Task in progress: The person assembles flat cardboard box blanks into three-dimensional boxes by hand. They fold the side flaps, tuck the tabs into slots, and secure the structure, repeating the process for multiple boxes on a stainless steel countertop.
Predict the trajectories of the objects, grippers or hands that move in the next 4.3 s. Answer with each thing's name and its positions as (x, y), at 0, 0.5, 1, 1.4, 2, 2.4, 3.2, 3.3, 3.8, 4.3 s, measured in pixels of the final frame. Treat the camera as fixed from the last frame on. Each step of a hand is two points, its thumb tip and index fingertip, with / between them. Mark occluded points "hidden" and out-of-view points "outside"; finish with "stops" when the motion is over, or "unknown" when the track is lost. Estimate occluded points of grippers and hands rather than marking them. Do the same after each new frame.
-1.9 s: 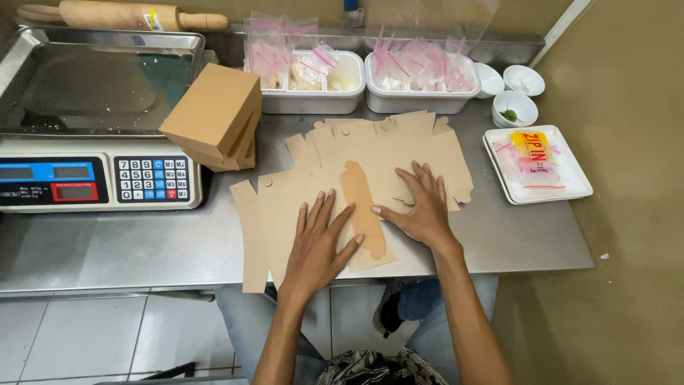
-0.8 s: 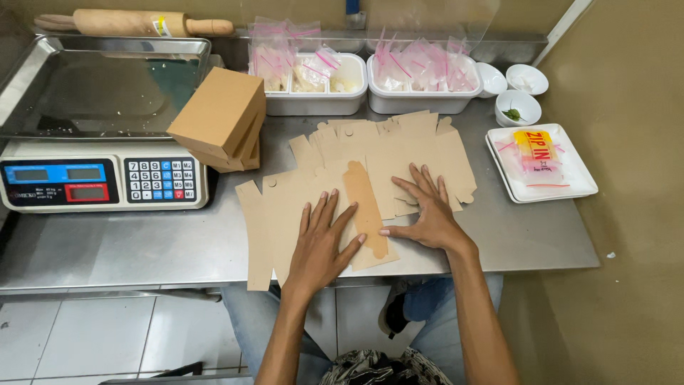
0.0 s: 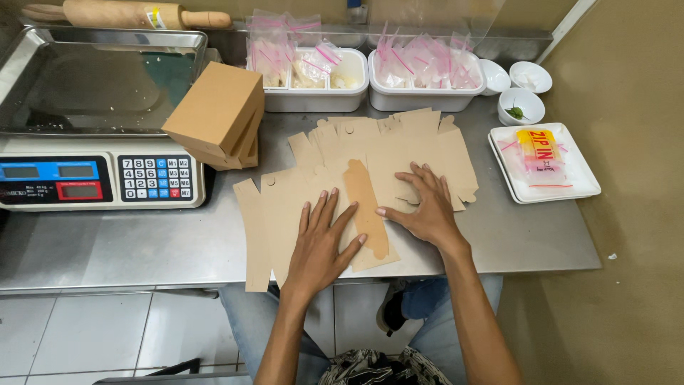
right hand: (379, 215)/(395, 176) (377, 196)/(397, 171) (371, 181)/(398, 164) (370, 180)/(397, 165) (375, 192)/(397, 165) (377, 202)/(396, 166) (383, 233)/(390, 180) (383, 233)/(390, 180) (381, 224)/(391, 181) (388, 204)/(393, 182)

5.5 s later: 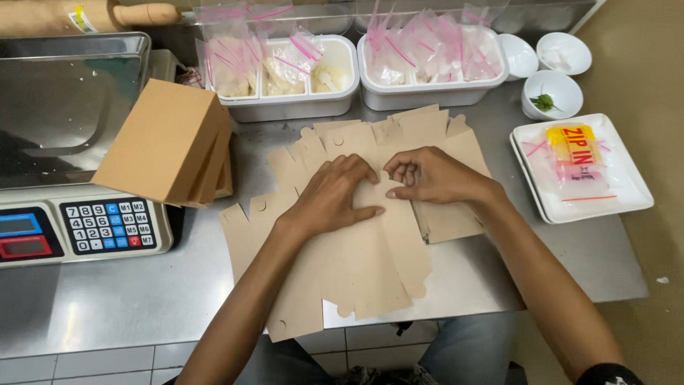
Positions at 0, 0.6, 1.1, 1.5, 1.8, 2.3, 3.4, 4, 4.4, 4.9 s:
left hand: (373, 213)/(374, 184) (377, 205)/(378, 199) (381, 213)/(379, 208) stops
right hand: (393, 195)/(387, 181) (388, 192)/(384, 192) (399, 189)/(398, 188) (391, 192)/(389, 192) (384, 196)/(383, 195) (379, 198)/(380, 196) (404, 190)/(407, 189) (404, 188)/(408, 187) (402, 190)/(403, 190) (388, 197)/(393, 195)

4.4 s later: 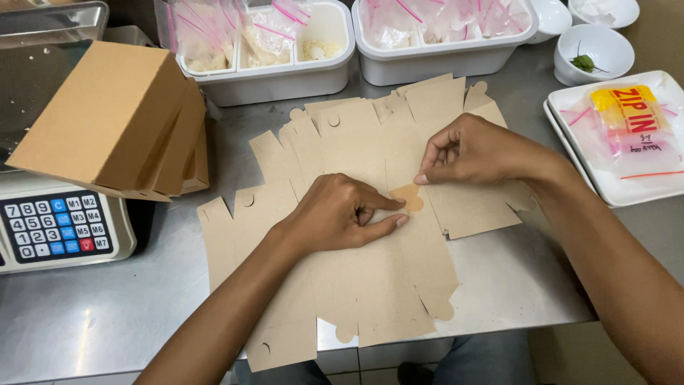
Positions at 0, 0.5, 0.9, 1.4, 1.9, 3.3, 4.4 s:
right hand: (424, 182)/(426, 182) (407, 190)/(414, 188) (393, 194)/(400, 190) (403, 189)/(406, 189) (425, 178)/(430, 180) (399, 191)/(403, 187) (410, 185)/(414, 184)

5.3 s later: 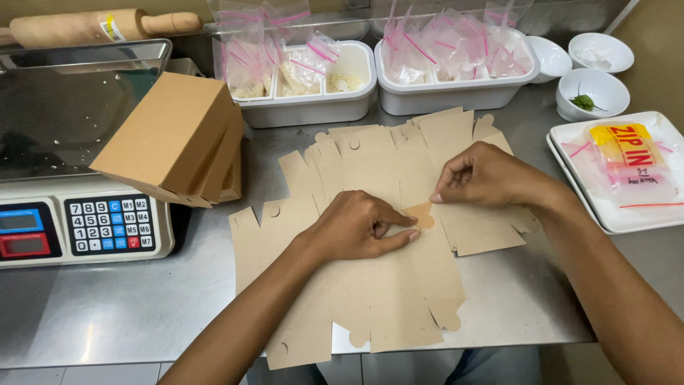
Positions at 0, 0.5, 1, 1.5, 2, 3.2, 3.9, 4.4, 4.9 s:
flat brown cardboard box blank: (348, 273) (348, 272) (347, 272) (348, 272) (349, 271) (348, 271) (333, 244) (320, 239) (319, 239)
left hand: (407, 234)/(410, 225) (407, 234)/(411, 224) (407, 236)/(413, 223) (405, 235)/(415, 223) (405, 233)/(411, 223) (407, 231)/(410, 207) (371, 167)/(372, 165) (352, 171)/(354, 171) (386, 245)/(360, 140)
right hand: (435, 199)/(439, 201) (431, 199)/(435, 200) (421, 209)/(423, 206) (409, 209)/(411, 205) (424, 207)/(428, 202) (428, 186)/(433, 190) (438, 175)/(431, 174) (430, 255)/(409, 204) (422, 246)/(404, 234)

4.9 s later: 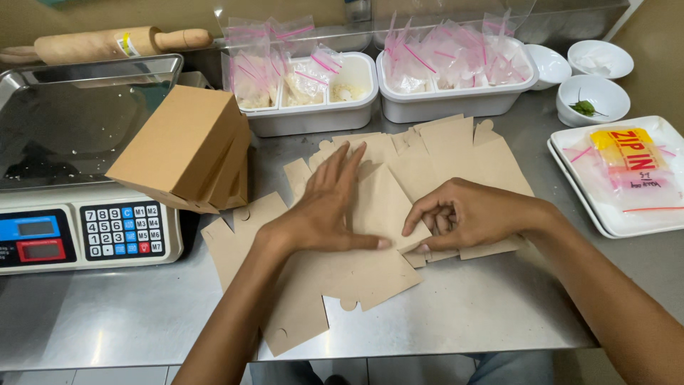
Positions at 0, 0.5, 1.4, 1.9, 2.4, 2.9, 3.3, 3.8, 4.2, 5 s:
left hand: (388, 249)/(363, 147) (409, 236)/(375, 148) (341, 168)/(347, 165) (369, 184)/(369, 153) (395, 211)/(399, 180) (401, 233)/(398, 172) (399, 237)/(398, 178) stops
right hand: (425, 251)/(407, 239) (411, 232)/(406, 227) (397, 254)/(373, 211) (419, 235)/(390, 219) (410, 251)/(413, 235) (425, 236)/(417, 193) (424, 240)/(416, 186) (410, 249)/(403, 178) (396, 251)/(391, 164) (416, 245)/(408, 157)

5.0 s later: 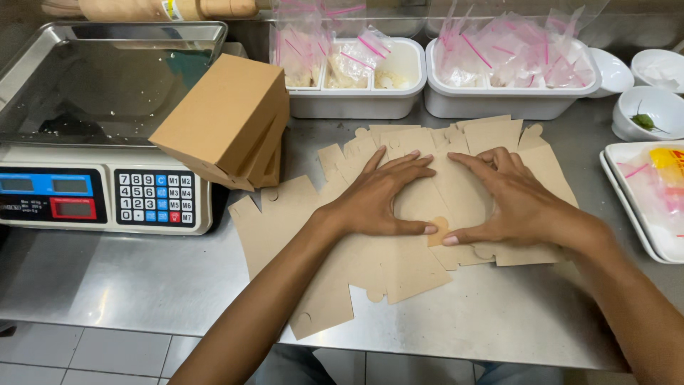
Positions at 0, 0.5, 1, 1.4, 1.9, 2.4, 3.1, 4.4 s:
right hand: (449, 246)/(449, 155) (459, 245)/(457, 154) (442, 247)/(448, 150) (432, 248)/(437, 153) (424, 246)/(426, 158) (451, 242)/(452, 151) stops

